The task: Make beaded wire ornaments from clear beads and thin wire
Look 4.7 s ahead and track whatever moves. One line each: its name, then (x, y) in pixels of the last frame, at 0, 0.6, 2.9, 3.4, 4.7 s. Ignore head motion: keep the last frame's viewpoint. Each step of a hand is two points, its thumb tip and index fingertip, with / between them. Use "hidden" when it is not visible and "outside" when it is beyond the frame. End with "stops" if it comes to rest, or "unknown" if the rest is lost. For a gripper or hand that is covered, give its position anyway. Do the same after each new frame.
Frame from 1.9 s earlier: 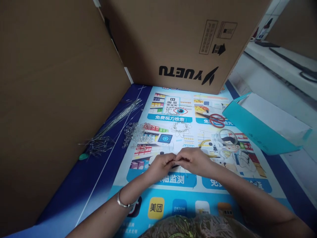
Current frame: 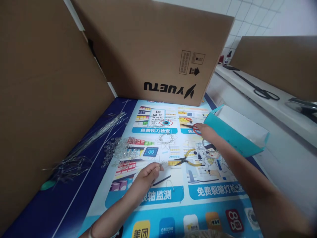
red-handled scissors: (195, 128) (212, 144) hidden (193, 132) (194, 132)
small bunch of short silver wires: (161, 165) (185, 153) (225, 144) (172, 159) (171, 163)
left hand: (160, 166)/(163, 171) (183, 154)/(186, 155) (223, 145)/(224, 150) (170, 160)/(174, 162) (170, 164)/(174, 165)
right hand: (202, 132)/(197, 126) (210, 146)/(207, 135) unknown

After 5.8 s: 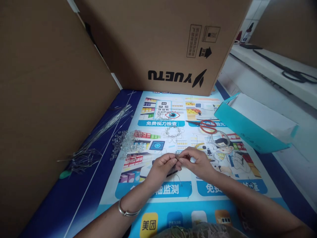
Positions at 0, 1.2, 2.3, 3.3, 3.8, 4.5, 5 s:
small bunch of short silver wires: (176, 158) (180, 166) (173, 164) (178, 163) (178, 161) (179, 163) (175, 167)
left hand: (177, 159)/(180, 162) (181, 167)/(181, 174) (176, 167)/(178, 164) (179, 165)/(183, 170) (180, 163)/(181, 170) (180, 167)/(183, 169) (177, 167)/(177, 172)
right hand: (181, 159)/(180, 160) (182, 166)/(179, 166) (179, 166)/(174, 165) (181, 159)/(181, 160) (181, 159)/(182, 162) (182, 160)/(184, 162) (178, 167)/(177, 167)

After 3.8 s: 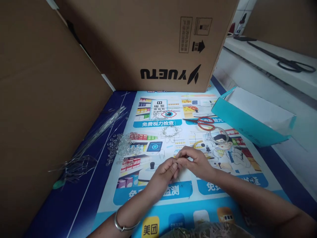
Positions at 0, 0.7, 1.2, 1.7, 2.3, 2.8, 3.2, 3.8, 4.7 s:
small bunch of short silver wires: (176, 162) (177, 163) (174, 168) (173, 168) (176, 161) stops
left hand: (178, 163)/(179, 170) (178, 167)/(182, 169) (176, 168)/(177, 172) (175, 168)/(175, 173) (179, 168)/(180, 173) (180, 170)/(180, 174) (180, 169)/(180, 172) (180, 166)/(179, 171) (180, 166)/(181, 170)
right hand: (178, 160)/(180, 163) (179, 161)/(182, 162) (176, 168)/(175, 168) (176, 169)/(175, 170) (178, 162)/(179, 164) (179, 161)/(181, 162) (179, 160)/(181, 163) (180, 159)/(181, 161) (180, 158)/(182, 159)

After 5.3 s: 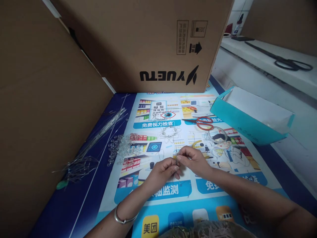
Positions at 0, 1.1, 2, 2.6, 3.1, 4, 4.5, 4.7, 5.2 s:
small bunch of short silver wires: (177, 161) (177, 163) (177, 163) (177, 163) (177, 167) (179, 155) (192, 139) (191, 141) (189, 143)
left hand: (178, 166)/(179, 170) (178, 164)/(180, 169) (178, 165)/(180, 169) (178, 165)/(180, 170) (178, 165)/(181, 171) (172, 158)/(176, 162) (176, 167)/(183, 163) (191, 178)/(197, 176) (212, 194)/(213, 190)
right hand: (179, 157)/(180, 159) (180, 156)/(181, 158) (180, 156)/(181, 158) (179, 157)/(180, 157) (179, 157)/(178, 158) (183, 148)/(183, 151) (198, 133)/(198, 136) (197, 134)/(197, 136) (192, 139)/(192, 141)

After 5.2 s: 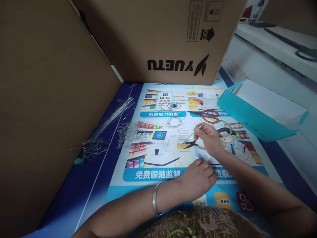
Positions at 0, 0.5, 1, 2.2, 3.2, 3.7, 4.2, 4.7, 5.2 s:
small bunch of short silver wires: (194, 133) (193, 134) (185, 151) (186, 138) (159, 140) (162, 140) (175, 151) (182, 152) (179, 154)
thin binding wire strand: hidden hidden hidden hidden hidden (174, 161) (179, 149) (184, 146) (180, 149)
left hand: (212, 181)/(213, 178) (181, 176)/(188, 171) (164, 141)/(162, 139) (183, 135)/(187, 134) (161, 141)/(166, 143) (165, 143)/(170, 146) (174, 151)/(178, 158) (178, 156)/(181, 162) (177, 156)/(179, 163)
right hand: (197, 129)/(197, 131) (196, 130)/(196, 132) (184, 151)/(183, 152) (186, 143)/(185, 145) (176, 175)/(176, 172) (177, 160)/(178, 162) (180, 149)/(178, 148) (187, 140)/(186, 142) (182, 146)/(183, 151)

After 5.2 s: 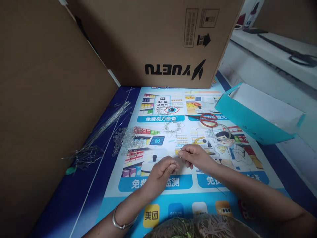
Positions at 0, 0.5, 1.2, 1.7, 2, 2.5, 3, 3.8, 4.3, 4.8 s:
small bunch of short silver wires: (177, 161) (181, 166) (168, 156) (171, 160) (172, 156) (176, 158) (158, 150) (159, 148) (162, 147) (162, 146)
thin binding wire strand: (179, 156) (181, 160) (178, 154) (173, 161) (173, 159) (177, 160) hidden hidden hidden hidden
left hand: (175, 164)/(178, 171) (178, 171)/(182, 175) (172, 156)/(177, 161) (175, 160)/(177, 167) (175, 159)/(174, 170) (177, 162)/(179, 172) (162, 151)/(167, 156) (163, 151)/(167, 153) (165, 150)/(170, 152) (165, 151)/(170, 152)
right hand: (180, 153)/(182, 158) (183, 151)/(182, 158) (183, 155)/(185, 160) (175, 163)/(178, 169) (176, 161)/(178, 163) (179, 158)/(181, 162) (181, 166)/(184, 169) (179, 175)/(177, 174) (188, 189)/(186, 183) (178, 182)/(176, 183)

